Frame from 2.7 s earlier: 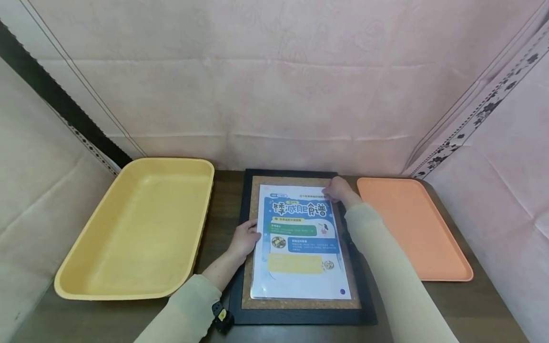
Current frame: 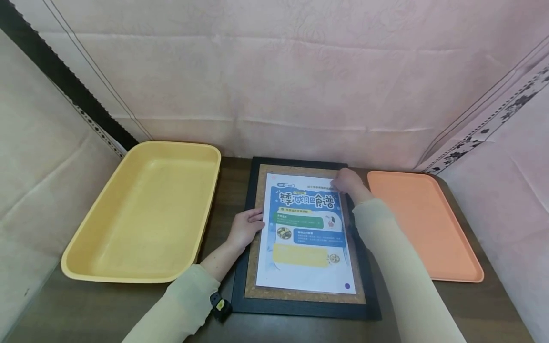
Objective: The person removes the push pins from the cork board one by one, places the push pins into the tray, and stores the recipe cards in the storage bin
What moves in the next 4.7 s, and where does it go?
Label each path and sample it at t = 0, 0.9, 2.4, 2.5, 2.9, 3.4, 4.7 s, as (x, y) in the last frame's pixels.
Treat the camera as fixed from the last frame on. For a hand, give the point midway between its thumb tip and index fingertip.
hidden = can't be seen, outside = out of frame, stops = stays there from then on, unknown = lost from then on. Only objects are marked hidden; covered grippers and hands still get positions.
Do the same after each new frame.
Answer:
right hand: (332, 186) (330, 185) (388, 192) (392, 194) (399, 202) (403, 212) (411, 208)

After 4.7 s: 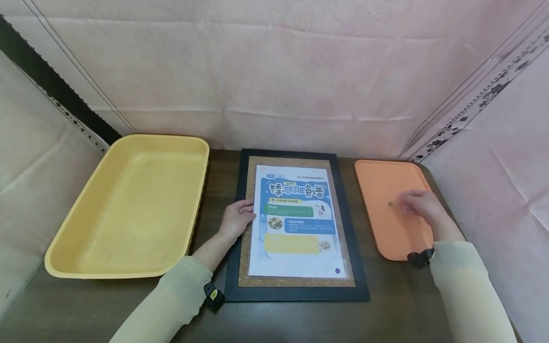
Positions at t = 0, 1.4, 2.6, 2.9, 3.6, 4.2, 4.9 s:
right hand: (396, 196) (331, 266) (330, 273) (330, 274) (331, 273) (333, 274) (340, 273)

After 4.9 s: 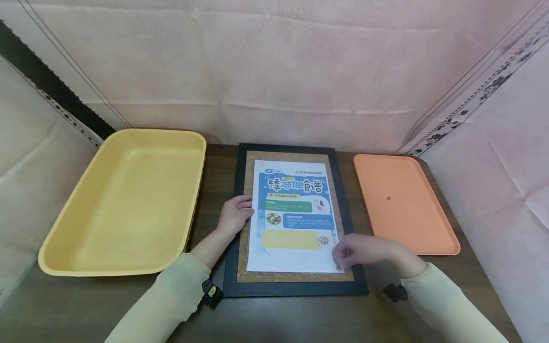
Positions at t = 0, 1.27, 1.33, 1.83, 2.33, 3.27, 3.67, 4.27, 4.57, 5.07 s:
purple push pin: (338, 265) (376, 223) (379, 222) (394, 213) stops
right hand: (339, 269) (375, 224) (378, 221) (393, 212) (393, 215) (389, 214) unknown

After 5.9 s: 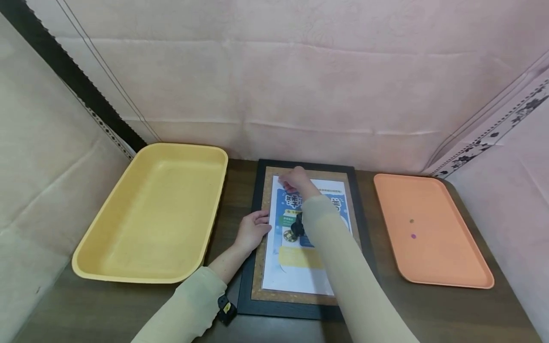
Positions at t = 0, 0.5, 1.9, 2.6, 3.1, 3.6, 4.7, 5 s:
pale push pin: (280, 180) (280, 181) (273, 182) (273, 180) (294, 175) (328, 176) (407, 202) (428, 210)
right hand: (279, 180) (278, 182) (264, 180) (267, 176) (292, 168) (326, 168) unknown

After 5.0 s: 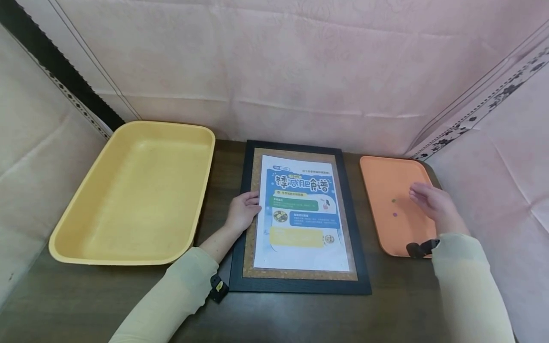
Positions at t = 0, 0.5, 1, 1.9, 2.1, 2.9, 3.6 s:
pale push pin: (411, 191) (410, 199) (407, 208) (404, 214) (405, 215) hidden hidden
laminated recipe cards: (300, 212) (300, 212) (300, 212) (300, 212) (300, 212) (296, 209) (250, 166)
left hand: (259, 198) (259, 198) (259, 198) (259, 198) (259, 198) (258, 179) (197, 136)
right hand: (413, 184) (410, 193) (406, 204) (400, 213) (401, 213) (404, 211) (403, 205)

